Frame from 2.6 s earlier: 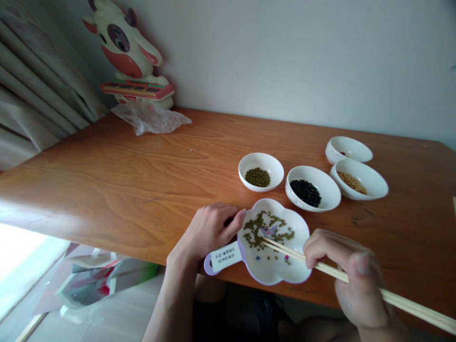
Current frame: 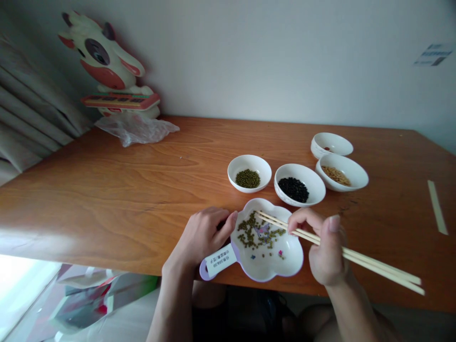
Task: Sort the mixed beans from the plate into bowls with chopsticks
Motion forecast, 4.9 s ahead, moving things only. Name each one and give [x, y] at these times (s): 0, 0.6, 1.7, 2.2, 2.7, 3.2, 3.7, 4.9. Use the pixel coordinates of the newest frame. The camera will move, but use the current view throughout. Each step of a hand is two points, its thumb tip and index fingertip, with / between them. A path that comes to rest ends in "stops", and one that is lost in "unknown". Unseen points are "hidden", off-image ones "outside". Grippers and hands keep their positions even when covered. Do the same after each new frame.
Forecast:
pair of light wooden chopsticks: [339, 250] [334, 250] [338, 253] [341, 257] [343, 243] [354, 216] [350, 246] [349, 227]
left hand: [237, 215]/[227, 234] [237, 215]/[228, 234] [238, 216]/[228, 234] [238, 216]/[227, 233] [238, 215]/[227, 233] [244, 213]/[227, 229] [245, 216]/[230, 226] [244, 213]/[228, 224]
right hand: [334, 220]/[292, 237] [323, 221]/[288, 240] [328, 226]/[291, 243] [326, 230]/[291, 247] [372, 222]/[301, 235] [384, 185]/[304, 201] [381, 234]/[318, 244] [397, 209]/[313, 222]

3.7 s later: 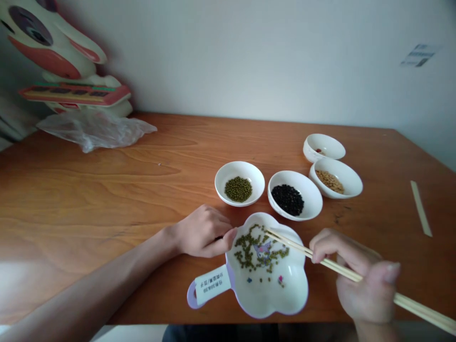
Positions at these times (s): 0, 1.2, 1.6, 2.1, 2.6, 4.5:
pair of light wooden chopsticks: [361, 280] [360, 260] [362, 237] [366, 267] [354, 283] [330, 275]
left hand: [237, 235]/[220, 246] [236, 232]/[218, 244] [237, 231]/[220, 251] [236, 227]/[216, 253] [230, 231]/[217, 256] [225, 232]/[219, 255]
right hand: [401, 274]/[321, 271] [420, 244]/[316, 248] [396, 195]/[303, 207] [407, 243]/[316, 249] [368, 259]/[305, 269] [383, 270]/[303, 271]

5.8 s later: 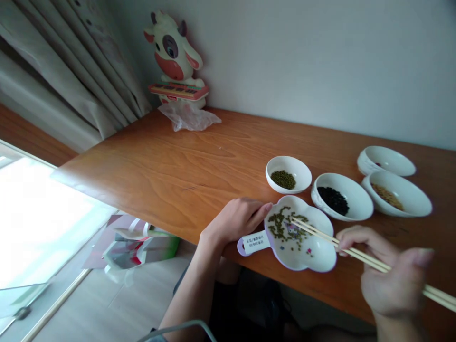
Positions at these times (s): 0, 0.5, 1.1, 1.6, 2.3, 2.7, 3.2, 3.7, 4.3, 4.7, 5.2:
pair of light wooden chopsticks: [376, 263] [374, 268] [376, 267] [384, 262] [383, 271] [380, 269] [379, 271] [383, 274] [397, 234] [388, 275] [364, 271]
right hand: [436, 257]/[343, 252] [407, 256]/[334, 253] [403, 253]/[333, 252] [446, 258]/[343, 251] [384, 242]/[320, 248] [373, 238]/[318, 248] [373, 241]/[317, 248] [378, 241]/[319, 249] [441, 211]/[340, 211] [407, 248]/[327, 252] [351, 236]/[313, 249]

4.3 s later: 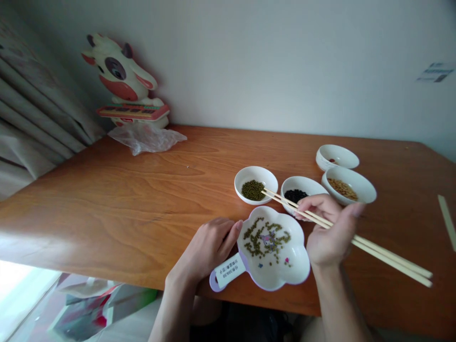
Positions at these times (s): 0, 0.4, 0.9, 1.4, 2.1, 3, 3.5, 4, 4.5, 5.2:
pair of light wooden chopsticks: [347, 234] [348, 277] [330, 276] [346, 278] [344, 275] [383, 272] [377, 286] [329, 281] [334, 286] [357, 267]
right hand: [372, 207]/[302, 217] [356, 248]/[298, 262] [313, 243]/[286, 262] [338, 246]/[294, 262] [334, 245]/[294, 262] [438, 262]/[328, 246] [377, 254]/[311, 255] [315, 254]/[284, 263] [322, 257]/[288, 269] [370, 237]/[299, 240]

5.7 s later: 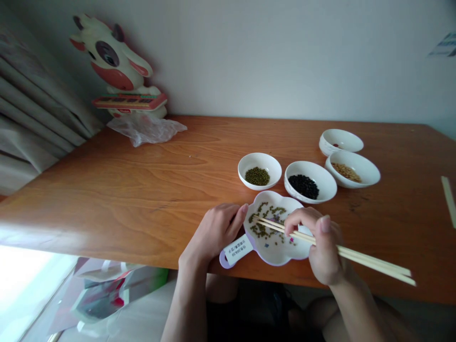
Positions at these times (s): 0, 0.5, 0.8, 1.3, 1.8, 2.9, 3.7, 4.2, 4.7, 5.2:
pair of light wooden chopsticks: [336, 248] [332, 248] [339, 251] [333, 249] [355, 240] [329, 251] [334, 253] [334, 253] [340, 256] [343, 261]
right hand: [323, 223]/[290, 240] [319, 220]/[288, 241] [327, 225]/[290, 242] [317, 222]/[288, 241] [380, 217]/[305, 228] [316, 227]/[286, 240] [320, 227]/[289, 243] [316, 224]/[288, 243] [332, 229]/[292, 244] [329, 235]/[293, 246]

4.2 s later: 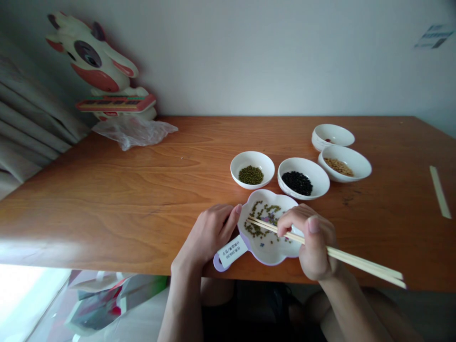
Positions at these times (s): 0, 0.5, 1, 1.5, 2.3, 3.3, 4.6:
pair of light wooden chopsticks: [327, 250] [333, 252] [336, 257] [336, 257] [359, 241] [330, 252] [341, 246]
right hand: [308, 222]/[283, 242] [324, 226]/[286, 242] [321, 232]/[288, 244] [321, 231]/[288, 245] [391, 219]/[309, 224] [317, 225]/[284, 239] [335, 218]/[290, 230]

